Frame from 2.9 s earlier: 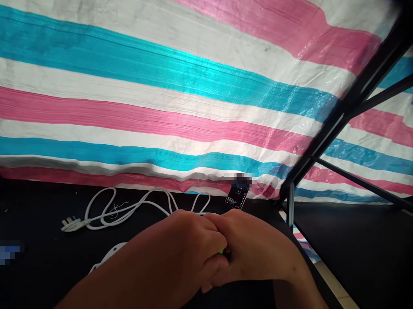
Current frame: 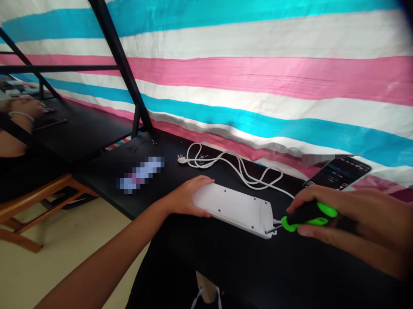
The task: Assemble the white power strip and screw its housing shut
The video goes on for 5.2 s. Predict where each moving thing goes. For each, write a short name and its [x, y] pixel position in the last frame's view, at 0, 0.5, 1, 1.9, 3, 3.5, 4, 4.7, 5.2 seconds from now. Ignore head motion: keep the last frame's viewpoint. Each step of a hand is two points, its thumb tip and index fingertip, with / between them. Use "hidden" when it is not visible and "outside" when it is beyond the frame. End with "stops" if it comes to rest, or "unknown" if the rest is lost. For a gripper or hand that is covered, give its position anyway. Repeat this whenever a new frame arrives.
green and black screwdriver: hidden hidden [324, 201] [302, 181] [294, 177] stops
white power strip: [231, 209] [230, 204] [233, 203] [227, 201] stops

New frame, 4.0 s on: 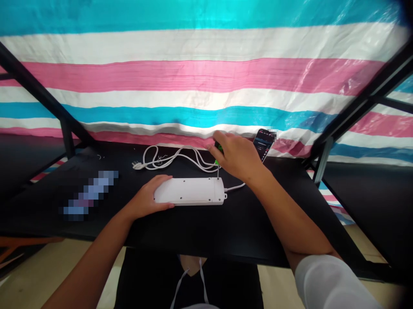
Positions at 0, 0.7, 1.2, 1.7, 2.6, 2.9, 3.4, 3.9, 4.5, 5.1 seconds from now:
right hand: [210, 145]/[214, 142] [212, 144]/[218, 143] [211, 149]/[215, 143] [206, 150]/[218, 147] [211, 151]/[211, 146] [210, 151]/[216, 146] [209, 151]/[214, 149] [206, 151]/[206, 145] [210, 149]/[215, 146] [210, 148]/[216, 143]

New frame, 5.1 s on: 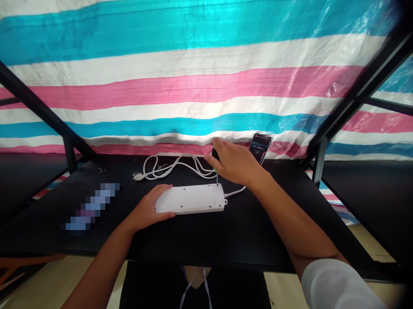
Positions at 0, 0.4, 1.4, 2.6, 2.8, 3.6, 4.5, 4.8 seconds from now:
green and black screwdriver: [216, 163] [215, 159] [223, 179] [252, 192] [257, 195] [262, 182] [255, 186] [251, 185]
white power strip: [190, 199] [191, 199] [192, 223] [195, 231] [206, 223] [216, 216] stops
left hand: [174, 211]/[173, 186] [174, 212]/[172, 186] [170, 240]/[170, 208] [172, 237]/[178, 209] [185, 227]/[190, 200] [195, 221]/[202, 196] stops
right hand: [207, 156]/[213, 150] [204, 152]/[210, 154] [215, 173]/[214, 175] unknown

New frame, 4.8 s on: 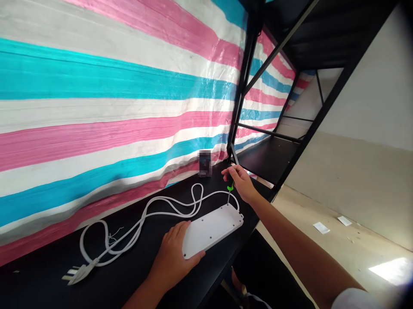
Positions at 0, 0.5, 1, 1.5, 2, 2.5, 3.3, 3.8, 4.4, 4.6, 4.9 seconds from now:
green and black screwdriver: [230, 184] [235, 185] [232, 185] [233, 186] [234, 189] [237, 191] [231, 193] [227, 193] [231, 194] [229, 192] [228, 196]
left hand: [197, 249]/[192, 223] [197, 249]/[192, 223] [197, 248]/[191, 223] [197, 248]/[192, 223] [200, 254]/[195, 225] [201, 258]/[196, 228] stops
right hand: [231, 167]/[228, 172] [236, 169]/[233, 173] [232, 170]/[229, 172] [231, 172]/[231, 176] [233, 173]/[232, 178] [240, 175]/[239, 179] [238, 177]/[229, 179] [233, 177]/[227, 176] [228, 180]/[234, 179] [233, 177]/[228, 176] [226, 179]/[228, 181]

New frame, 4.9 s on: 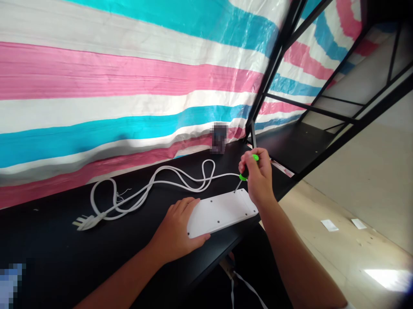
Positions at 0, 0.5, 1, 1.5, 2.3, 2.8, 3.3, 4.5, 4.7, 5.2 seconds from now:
right hand: [248, 151]/[248, 156] [248, 153]/[246, 155] [253, 152]/[245, 153] [261, 152]/[251, 151] [247, 157]/[252, 158] [253, 157]/[255, 157] [257, 154]/[255, 153] [251, 156]/[246, 157] [255, 154]/[249, 156] [248, 155]/[247, 158]

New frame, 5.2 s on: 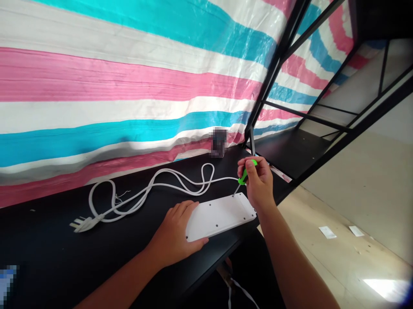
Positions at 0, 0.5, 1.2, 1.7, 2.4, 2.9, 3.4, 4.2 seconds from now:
green and black screwdriver: [245, 177] [243, 176] [232, 179] [221, 184] [218, 186] [217, 185] [220, 185] [217, 185]
right hand: [248, 160]/[247, 163] [245, 160]/[242, 160] [243, 159]/[239, 160] [231, 164]/[222, 163] [215, 170]/[221, 169] [213, 170]/[224, 169] [217, 170]/[230, 169] [217, 171]/[217, 169]

